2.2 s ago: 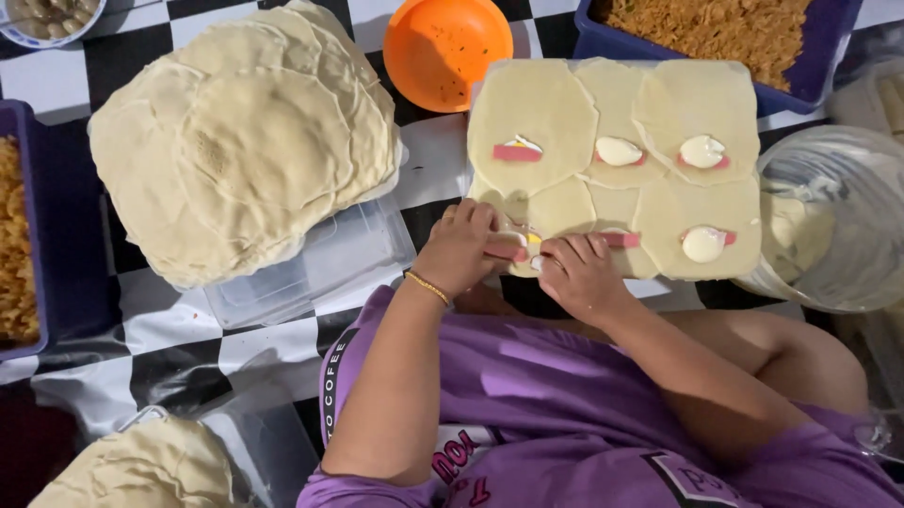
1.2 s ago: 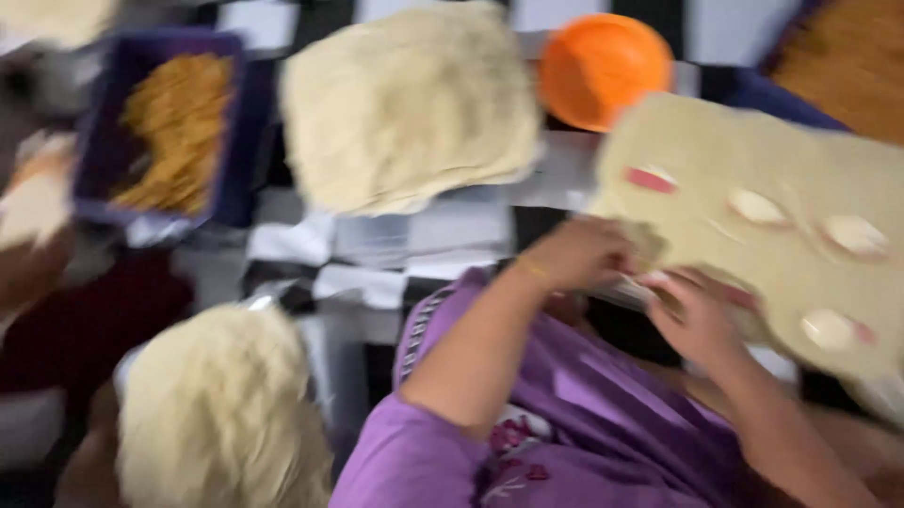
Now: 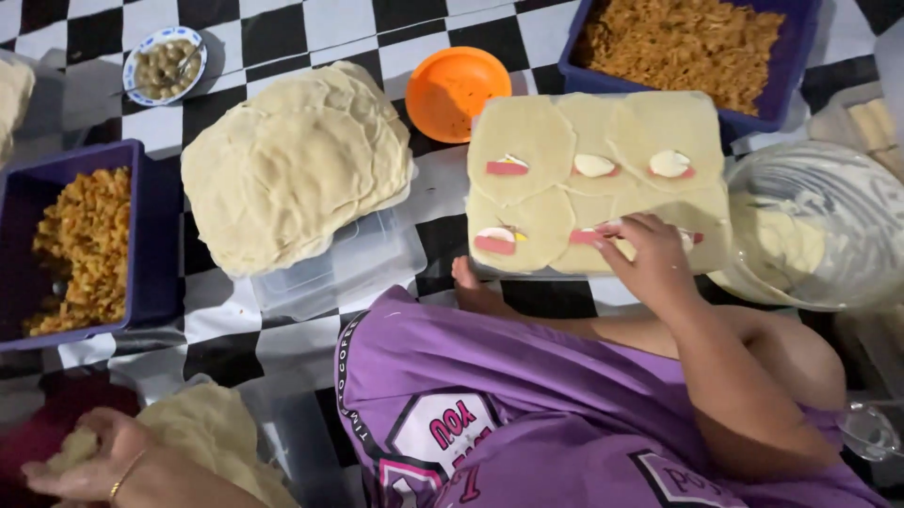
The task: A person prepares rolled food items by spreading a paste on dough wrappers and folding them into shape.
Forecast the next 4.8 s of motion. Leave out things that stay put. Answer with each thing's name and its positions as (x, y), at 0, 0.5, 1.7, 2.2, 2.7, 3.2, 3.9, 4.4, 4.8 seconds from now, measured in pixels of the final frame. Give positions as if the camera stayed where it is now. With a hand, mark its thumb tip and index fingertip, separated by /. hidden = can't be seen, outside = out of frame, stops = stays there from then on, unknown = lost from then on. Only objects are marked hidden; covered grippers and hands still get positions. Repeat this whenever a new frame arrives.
torn dough wrapper scrap: (73, 452) (275, 272) (494, 201) (478, 209) (453, 203) (394, 189) (347, 241) stops
small dough patch: hidden hidden hidden hidden hidden (498, 235) (588, 203) (547, 248) (540, 218)
left hand: (26, 483)/(28, 457) (251, 284)/(268, 268) (482, 207)/(486, 204) (480, 204)/(487, 198) (460, 198)/(460, 203) (432, 186)/(403, 211) (347, 224)/(318, 244) (522, 232)/(543, 237) (517, 214)/(521, 216)
right hand: (599, 244)/(604, 233) (563, 252)/(561, 228) (533, 162)/(524, 167) (488, 239)/(486, 200) (481, 219)/(493, 214) (498, 213)/(509, 209) (581, 218)/(589, 197) (569, 246)/(567, 233) (574, 226)/(569, 206)

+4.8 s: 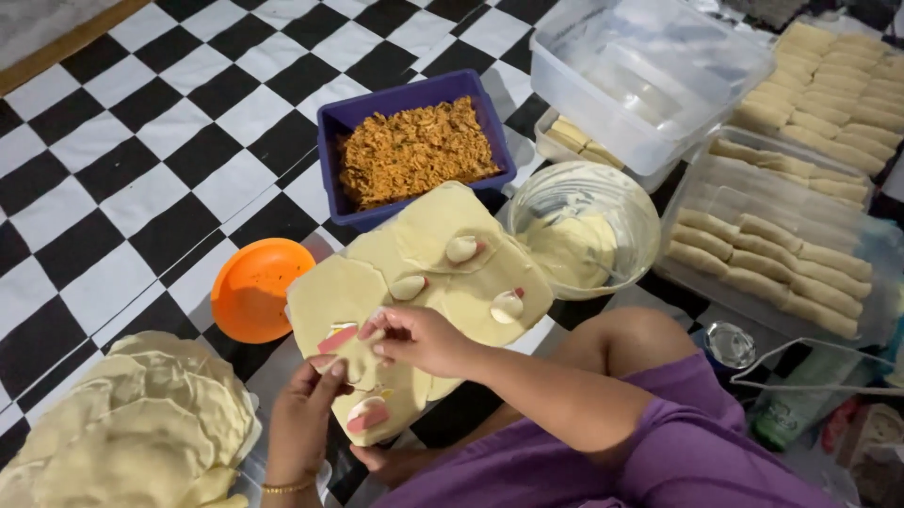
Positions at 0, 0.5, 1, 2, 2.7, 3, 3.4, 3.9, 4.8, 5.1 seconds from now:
small dough patch: (356, 361) (351, 376) (351, 382) (355, 379) (356, 380) (355, 377) (355, 377) (355, 377) hidden hidden
left hand: (336, 369)/(344, 365) (332, 389)/(335, 385) (334, 388)/(331, 381) (333, 395)/(322, 393) (349, 410)/(342, 392) (351, 410)/(333, 382) (356, 412)/(344, 393) (353, 406)/(334, 374) (367, 397)/(355, 381) (367, 397)/(363, 381)
right hand: (382, 353)/(367, 341) (373, 367)/(365, 363) (378, 374)/(370, 365) (390, 367)/(388, 360) (376, 368)/(377, 372) (381, 366)/(394, 366) (389, 358)/(396, 368) (390, 367)/(396, 365) (372, 377)/(374, 369) (444, 274)/(445, 266)

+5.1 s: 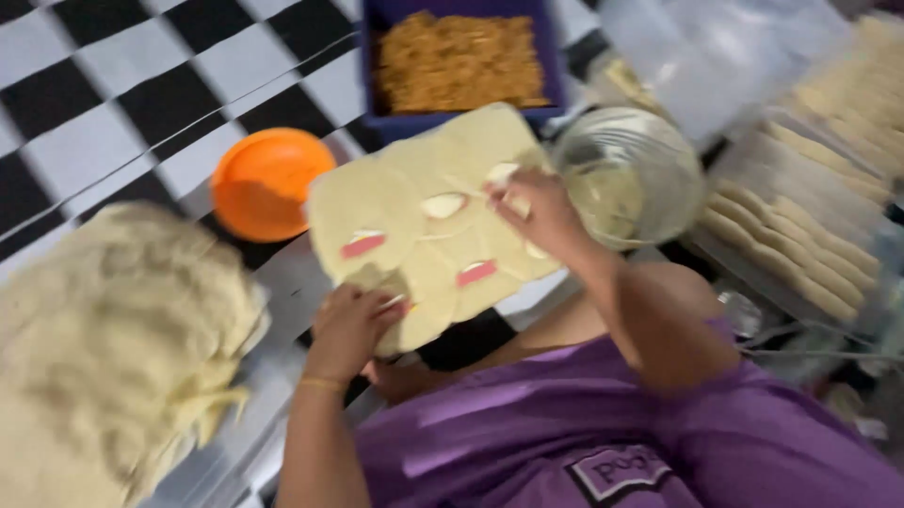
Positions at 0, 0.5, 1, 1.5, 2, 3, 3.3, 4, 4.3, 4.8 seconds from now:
white plastic spoon: hidden hidden (581, 214) (599, 203) (473, 204) (474, 225) (458, 232) (491, 246) (590, 182) (606, 234)
left hand: (394, 320)/(389, 304) (387, 310)/(380, 306) (370, 304)/(360, 291) (356, 302)/(346, 284) (352, 298)/(340, 283) (345, 291)/(332, 279) (346, 293)/(333, 282) (341, 293)/(329, 282) (340, 298)/(327, 285) (332, 296)/(321, 284)
right hand: (497, 209)/(499, 202) (633, 225)/(635, 224) (604, 215)/(601, 218) (617, 214)/(618, 221) (518, 212)/(513, 208) (506, 235)/(519, 235) (490, 239)/(497, 238) (530, 247)/(527, 247) (627, 201)/(624, 200) (629, 236)/(616, 235)

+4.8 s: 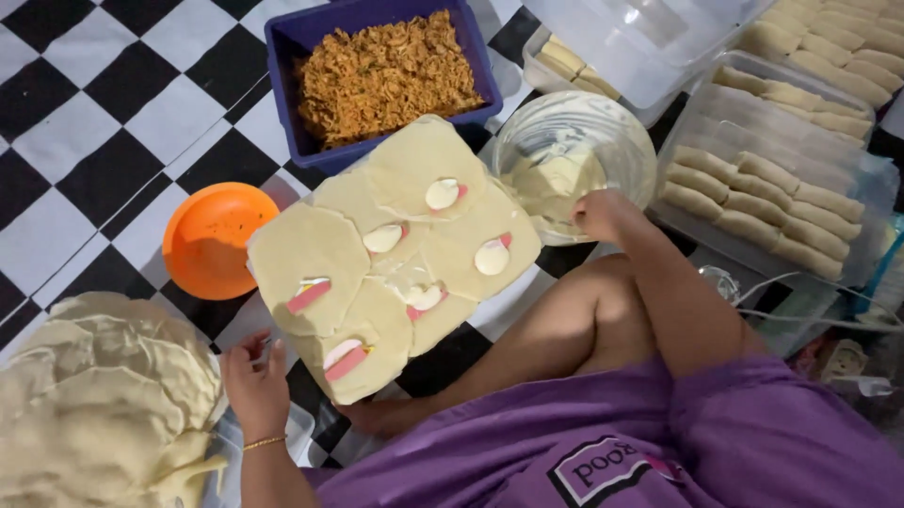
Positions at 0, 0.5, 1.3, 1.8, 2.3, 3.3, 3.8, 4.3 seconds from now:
white plastic spoon: (562, 220) (555, 208) (312, 275) (447, 142) (567, 217) (356, 325) (573, 196) (567, 216)
right hand: (585, 219)/(574, 219) (586, 214)/(576, 209) (364, 270)/(360, 269) (501, 171)/(488, 165) (584, 215)/(596, 225) (412, 320)/(405, 321) (595, 193)/(597, 192) (610, 223)/(606, 220)

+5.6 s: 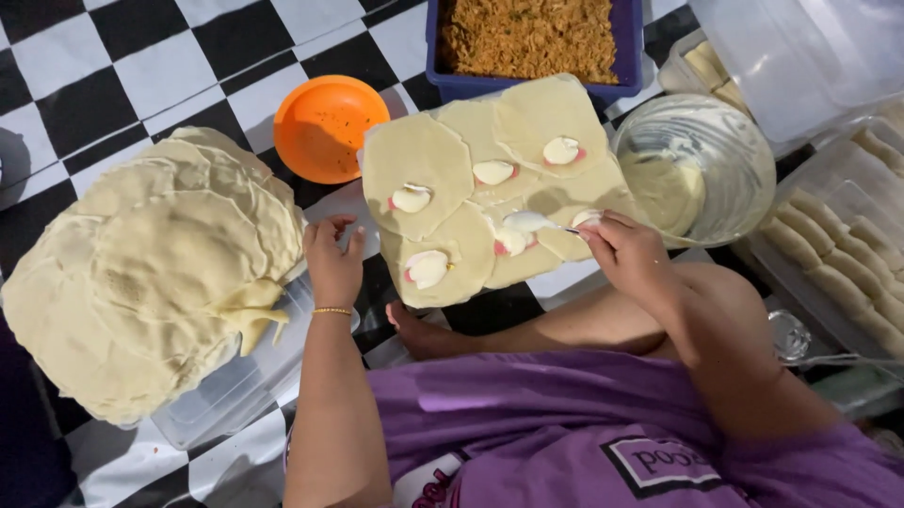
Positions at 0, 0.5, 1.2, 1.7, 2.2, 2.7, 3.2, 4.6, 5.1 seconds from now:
white plastic spoon: (540, 223) (521, 175) (448, 166) (699, 188) (667, 216) (620, 136) (661, 141) hidden hidden
left hand: (361, 229)/(352, 222) (369, 233)/(358, 223) (381, 230)/(375, 229) (373, 237)/(359, 224) (374, 238)/(366, 231) (374, 236)/(366, 230) (374, 234)/(366, 229) (397, 208)/(395, 203) (376, 213)/(372, 203)
right hand: (582, 232)/(582, 232) (571, 191)/(564, 197) (497, 180)/(499, 178) (731, 194)/(733, 197) (691, 213)/(681, 216) (655, 172)/(655, 161) (692, 169)/(689, 166) (451, 183)/(454, 177) (416, 214)/(410, 207)

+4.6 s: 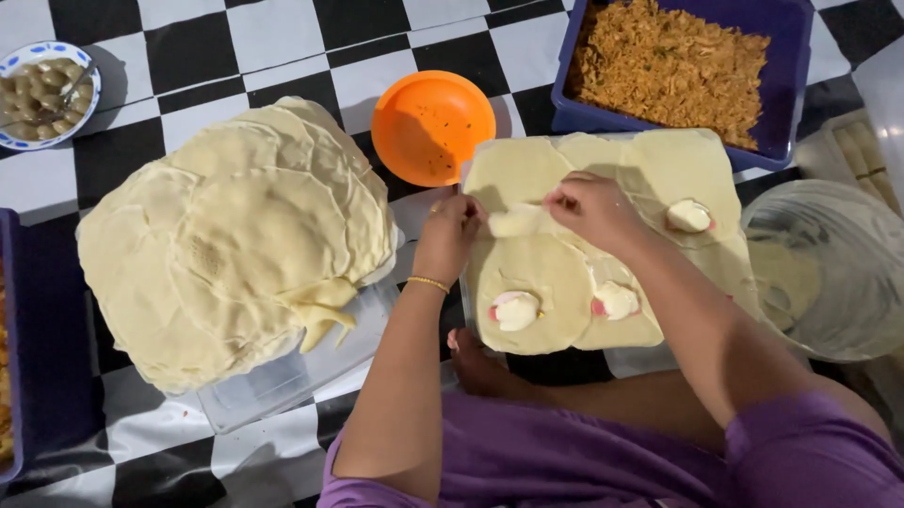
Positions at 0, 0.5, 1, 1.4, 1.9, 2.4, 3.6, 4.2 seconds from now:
left hand: (483, 225)/(482, 219) (462, 227)/(461, 216) (474, 224)/(473, 215) (503, 242)/(509, 222) (510, 245)/(508, 208) (533, 257)/(538, 220) (526, 253)/(535, 220) (503, 212)/(496, 199)
right hand: (548, 214)/(552, 208) (507, 240)/(502, 231) (578, 231)/(583, 222) (562, 211)/(570, 208) (532, 225)/(537, 210) (548, 163)/(561, 159) (547, 165)/(561, 161) (538, 214)/(542, 202)

